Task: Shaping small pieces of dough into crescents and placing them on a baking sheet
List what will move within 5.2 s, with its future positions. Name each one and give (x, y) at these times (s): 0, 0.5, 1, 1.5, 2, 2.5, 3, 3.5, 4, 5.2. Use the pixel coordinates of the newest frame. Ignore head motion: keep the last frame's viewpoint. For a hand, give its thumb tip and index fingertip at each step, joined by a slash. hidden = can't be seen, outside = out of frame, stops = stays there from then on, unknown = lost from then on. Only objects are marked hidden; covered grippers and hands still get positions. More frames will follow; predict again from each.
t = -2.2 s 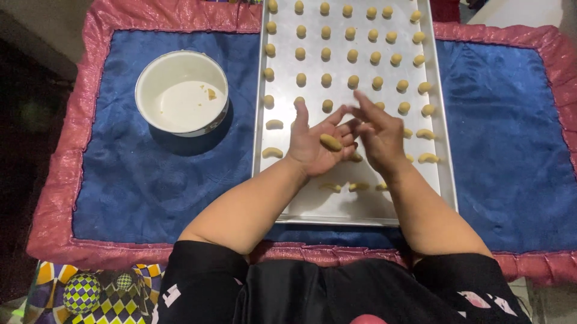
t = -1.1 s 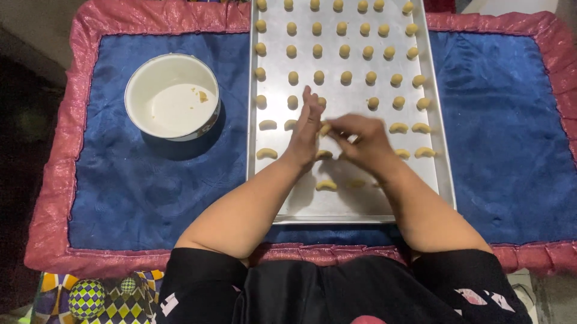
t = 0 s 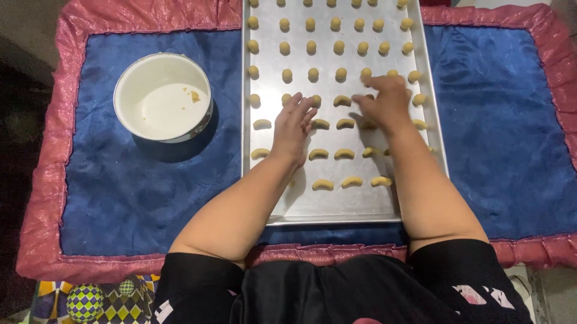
small yellow dough piece: (369, 98) (369, 98) (308, 143) hidden hidden hidden hidden hidden (314, 154) hidden
left hand: (304, 95)/(296, 95) (303, 93)/(306, 93) (289, 98)/(333, 104) (300, 109)/(355, 124) (308, 113)/(332, 99) (286, 113)/(339, 110) (268, 101)/(336, 106) (272, 103)/(327, 99) (266, 104)/(335, 91) (304, 112)/(352, 121)
right hand: (360, 99)/(364, 85) (373, 101)/(372, 95) (319, 130)/(313, 121) (318, 117)/(339, 82) (304, 179)/(329, 99) (286, 212)/(304, 130) (294, 201)/(312, 121) (296, 170)/(320, 109) (306, 138)/(321, 101) (307, 191)/(328, 107)

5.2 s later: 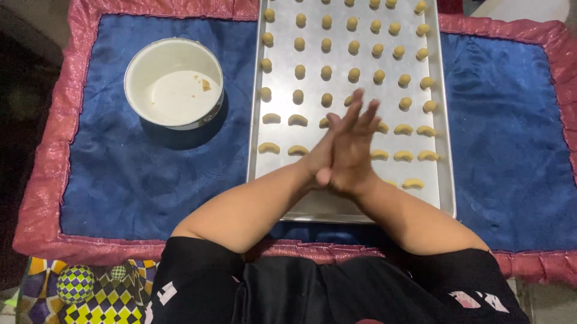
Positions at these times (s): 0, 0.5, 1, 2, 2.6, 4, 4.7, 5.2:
left hand: (319, 107)/(365, 120) (341, 113)/(351, 106) (304, 95)/(357, 108) (300, 99)/(358, 115) (297, 96)/(352, 105) (310, 123)/(361, 106) (304, 107)/(364, 107) (289, 92)/(335, 88)
right hand: (317, 185)/(343, 103) (308, 192)/(342, 112) (308, 187)/(339, 106) (307, 188)/(324, 115) (317, 147)/(354, 93) (352, 147)/(385, 74) (328, 154)/(365, 82) (331, 144)/(329, 133)

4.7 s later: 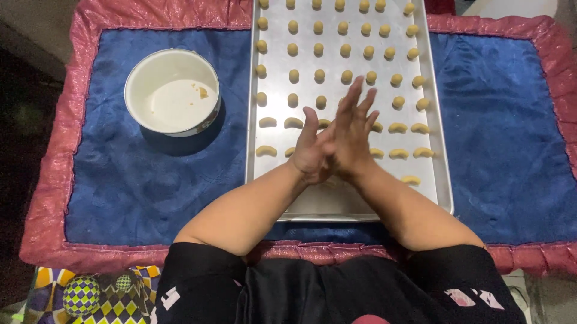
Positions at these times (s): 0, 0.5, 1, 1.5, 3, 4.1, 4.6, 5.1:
small yellow dough piece: hidden (322, 140) (328, 134) (370, 102) stops
small yellow dough piece: (398, 103) (398, 103) (398, 103) hidden hidden hidden hidden (329, 143)
left hand: (297, 109)/(357, 107) (282, 95)/(328, 90) (326, 101)/(323, 88) (312, 89)/(310, 85) (294, 96)/(334, 107) (294, 107)/(333, 102) (295, 112)/(355, 93) (292, 99)/(353, 103)
right hand: (322, 155)/(356, 83) (325, 145)/(323, 134) (330, 136)/(329, 131) (374, 107)/(373, 98) (297, 195)/(314, 117) (303, 196)/(327, 113) (314, 142)/(365, 77) (384, 130)/(362, 71)

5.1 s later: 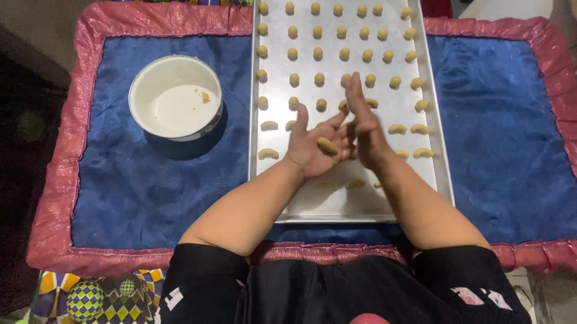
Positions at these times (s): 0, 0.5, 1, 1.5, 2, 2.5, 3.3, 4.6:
small yellow dough piece: (326, 145) (324, 144) (377, 106) (394, 104) stops
small yellow dough piece: (421, 105) (421, 105) (421, 105) (394, 108) (371, 111) hidden hidden hidden
left hand: (288, 102)/(349, 105) (319, 101)/(327, 91) (317, 100)/(315, 93) (315, 99)/(320, 93) (305, 98)/(329, 105) (291, 103)/(335, 110) (280, 104)/(340, 108) (294, 125)/(346, 111)
right hand: (379, 131)/(357, 73) (325, 149)/(323, 141) (373, 108)/(375, 101) (401, 111)/(405, 96) (371, 117)/(374, 103) (296, 186)/(295, 121) (302, 163)/(313, 118) (326, 113)/(372, 78)

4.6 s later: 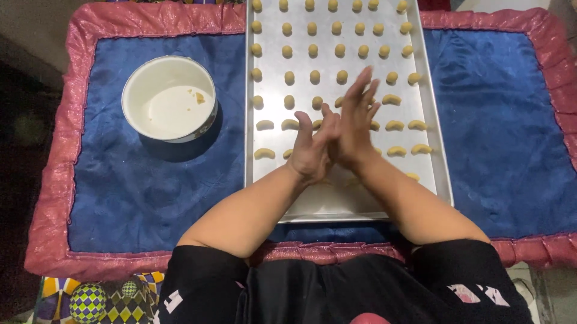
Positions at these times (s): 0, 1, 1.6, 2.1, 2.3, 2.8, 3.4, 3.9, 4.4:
small yellow dough piece: (317, 103) (317, 103) (317, 103) (317, 103) (314, 105) hidden hidden hidden (316, 142)
left hand: (290, 123)/(342, 107) (339, 118)/(328, 92) (289, 85)/(284, 81) (296, 89)/(289, 87) (291, 92)/(290, 93) (293, 95)/(324, 96) (281, 105)/(335, 105) (286, 108)/(329, 86) (279, 114)/(341, 81)
right hand: (323, 110)/(368, 73) (328, 145)/(331, 151) (421, 103)/(420, 98) (324, 111)/(321, 93) (314, 107)/(316, 94) (293, 144)/(298, 98) (322, 115)/(342, 71) (305, 161)/(321, 98) (299, 142)/(337, 84)

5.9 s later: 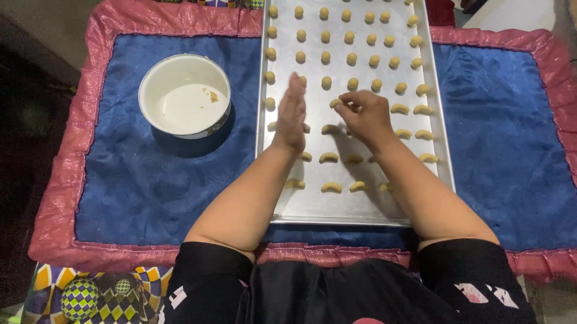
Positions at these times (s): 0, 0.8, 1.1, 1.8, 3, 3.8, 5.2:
small yellow dough piece: hidden hidden (299, 118) hidden hidden (312, 124) hidden
left hand: (291, 78)/(296, 71) (285, 83)/(282, 77) (281, 84)/(312, 77) (273, 97)/(334, 100) (288, 109)/(349, 80) (273, 89)/(314, 85) (259, 86)/(251, 75)
right hand: (339, 107)/(341, 99) (305, 104)/(303, 99) (300, 124)/(298, 114) (297, 173)/(314, 104) (311, 123)/(355, 65) (310, 130)/(310, 119) (272, 115)/(271, 106)

